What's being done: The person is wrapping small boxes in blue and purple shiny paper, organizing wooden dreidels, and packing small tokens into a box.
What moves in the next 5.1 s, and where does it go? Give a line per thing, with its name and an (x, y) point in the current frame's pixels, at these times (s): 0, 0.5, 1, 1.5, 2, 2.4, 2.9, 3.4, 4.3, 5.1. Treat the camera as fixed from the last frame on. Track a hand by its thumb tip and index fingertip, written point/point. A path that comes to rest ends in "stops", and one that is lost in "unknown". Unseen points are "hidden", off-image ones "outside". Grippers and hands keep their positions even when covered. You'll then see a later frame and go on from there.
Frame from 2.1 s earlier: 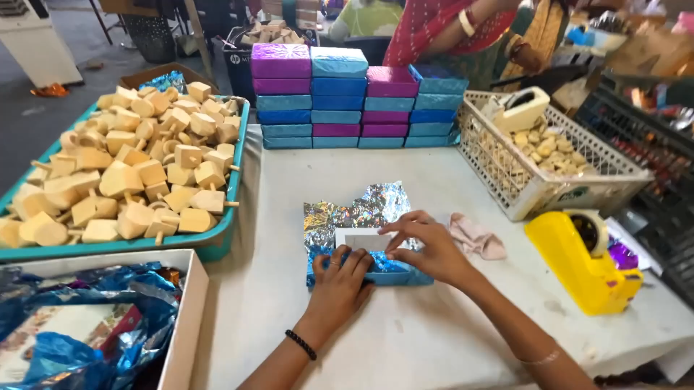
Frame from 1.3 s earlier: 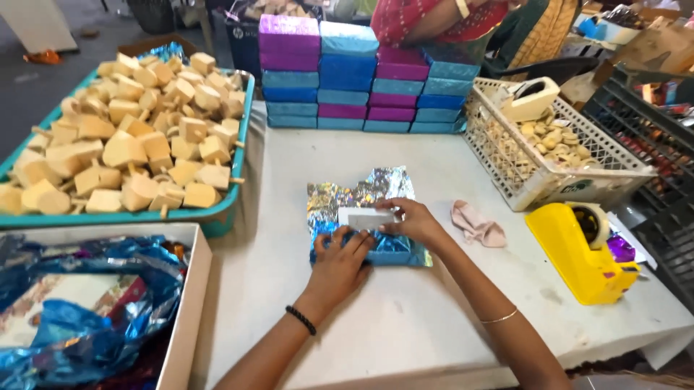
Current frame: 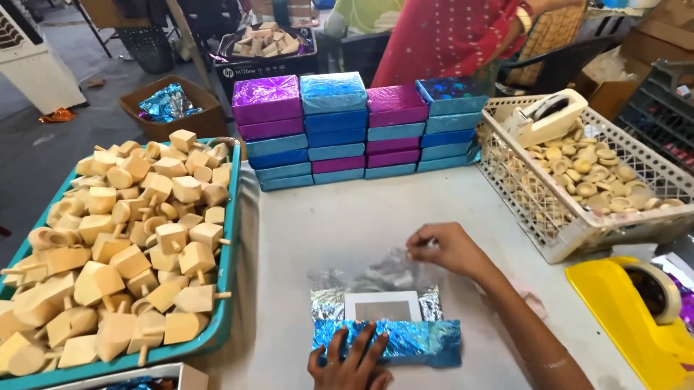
left hand: (388, 373)/(381, 334) (382, 368)/(378, 333) (392, 362)/(387, 331) (390, 358)/(385, 328) (384, 364)/(388, 322) (380, 360)/(386, 333) (382, 360)/(386, 334) (382, 363)/(388, 335) (382, 359)/(385, 333) (375, 361)/(374, 320)
right hand: (411, 252)/(411, 245) (422, 319)/(413, 312) (431, 338)/(431, 340) (429, 345)/(422, 340) (425, 365)/(422, 344) (424, 359)/(420, 339) (410, 352)/(408, 333) (413, 344)/(414, 335) (411, 339)/(413, 334) (413, 362)/(403, 330)

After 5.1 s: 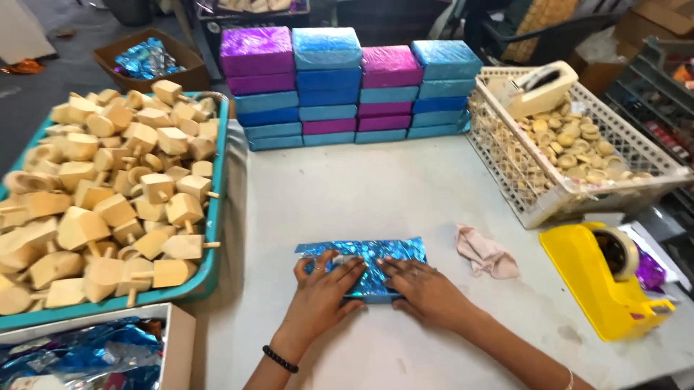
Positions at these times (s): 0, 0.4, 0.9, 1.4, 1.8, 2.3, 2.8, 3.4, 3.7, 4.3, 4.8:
small box with shiny blue wrapping paper: (363, 269) (366, 260) (374, 261) (367, 260) (381, 266) (385, 267) (382, 265) stops
left hand: (361, 306)/(363, 268) (360, 294)/(362, 255) (379, 279)/(382, 246) (357, 301)/(359, 259) (372, 300)/(371, 266) (378, 300)/(375, 263) (380, 299)/(375, 263) (381, 299)/(378, 263) (381, 301)/(380, 259) (382, 315)/(384, 256) (378, 304)/(387, 265)
right hand: (397, 308)/(389, 279) (491, 281)/(488, 261) (650, 295)/(642, 294) (675, 298)/(660, 298) (641, 306)/(635, 306) (453, 238)/(449, 234) (401, 260)/(391, 253) (405, 250)/(403, 247) (407, 257)/(404, 246) (411, 257)/(406, 251) (418, 262)/(414, 264)

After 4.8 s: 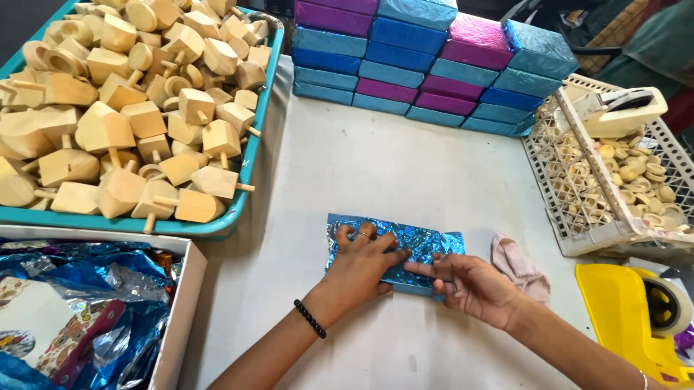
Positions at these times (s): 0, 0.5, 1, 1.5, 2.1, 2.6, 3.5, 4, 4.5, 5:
small box with shiny blue wrapping paper: (397, 253) (402, 261) (385, 255) (385, 248) (394, 221) (412, 224) (393, 219) (392, 217) stops
left hand: (387, 293)/(407, 255) (380, 287)/(406, 272) (351, 255)/(349, 243) (358, 270)/(353, 239) (370, 237)/(361, 188) (384, 236)/(388, 192) (390, 204)/(385, 192) (385, 193)/(384, 189) (399, 208)/(386, 169) (406, 246)/(405, 209)
right hand: (441, 261)/(436, 262) (490, 225)/(484, 222) (420, 254)/(411, 241) (412, 276)/(419, 256) (427, 249)/(442, 181) (418, 179)/(414, 145) (413, 217)/(425, 146) (407, 203)/(410, 163) (414, 188)/(412, 188) (421, 183)/(424, 171)

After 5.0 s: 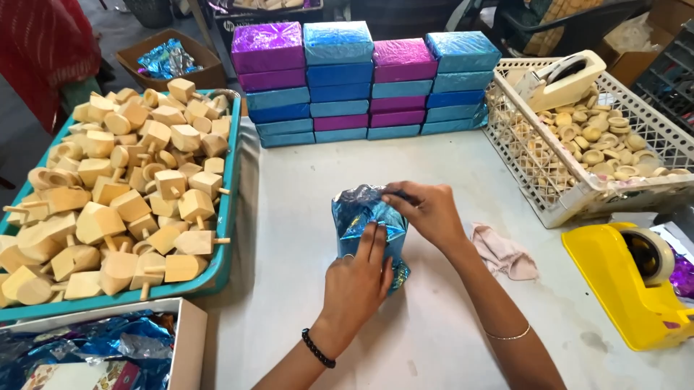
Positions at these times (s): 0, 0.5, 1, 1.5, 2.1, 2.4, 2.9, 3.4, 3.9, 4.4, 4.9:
left hand: (388, 262)/(377, 228) (388, 261)/(377, 224) (388, 258)/(368, 220) (403, 259)/(384, 224) (399, 261)/(384, 227) (396, 263)/(387, 226) (394, 267)/(385, 226) (394, 256)/(373, 217) stops
right hand: (385, 200)/(386, 188) (384, 216)/(396, 180) (392, 215)/(394, 186) (386, 211)/(398, 189) (393, 202)/(402, 192) (385, 209)/(389, 201) (377, 215)/(377, 206) (390, 205)/(388, 199) (390, 209)/(394, 194) (380, 216)/(385, 196) (383, 213)/(388, 195)

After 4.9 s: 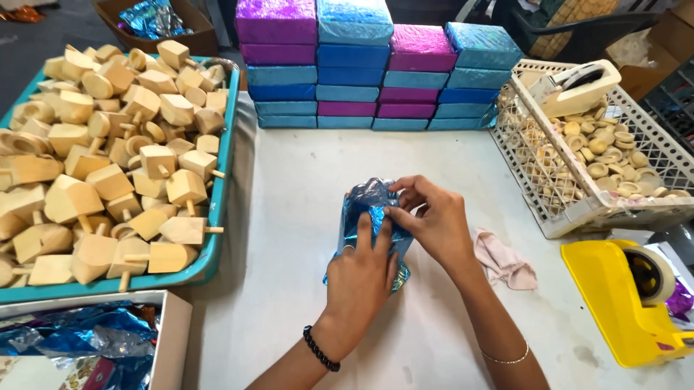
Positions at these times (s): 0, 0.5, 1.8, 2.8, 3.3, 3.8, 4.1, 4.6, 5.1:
small box with shiny blue wrapping paper: (373, 230) (380, 243) (377, 238) (369, 242) (371, 243) (370, 242) (369, 233) stops
left hand: (394, 256)/(381, 221) (391, 253)/(366, 194) (377, 227)/(310, 176) (350, 213)/(351, 215) (362, 226)/(338, 199) (347, 221)/(350, 214) (373, 253)/(371, 233) (366, 267)/(361, 229) (368, 266)/(374, 230)
right hand: (389, 209)/(396, 189) (386, 224)/(385, 194) (407, 209)/(418, 182) (378, 235)/(387, 192) (390, 211)/(388, 211) (372, 218)/(376, 213) (378, 207)/(383, 216) stops

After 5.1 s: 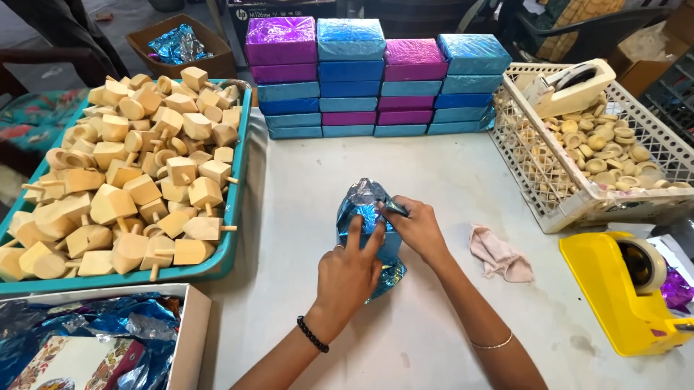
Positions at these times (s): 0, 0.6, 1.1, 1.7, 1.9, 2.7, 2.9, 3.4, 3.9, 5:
left hand: (372, 258)/(377, 225) (369, 244)/(379, 220) (369, 225)/(374, 212) (379, 280)/(377, 230) (379, 277)/(376, 230) (375, 269)/(373, 236) (375, 265)/(374, 234) (379, 266)/(380, 233) (384, 262)/(383, 222) (384, 259)/(385, 217)
right hand: (380, 206)/(387, 216) (377, 232)/(377, 216) (376, 226)/(379, 219) (369, 222)/(376, 216) (368, 221)/(375, 216) (390, 189)/(400, 166) (388, 199)/(398, 167) (389, 211)/(388, 175) (390, 203)/(387, 173) (378, 205)/(370, 162)

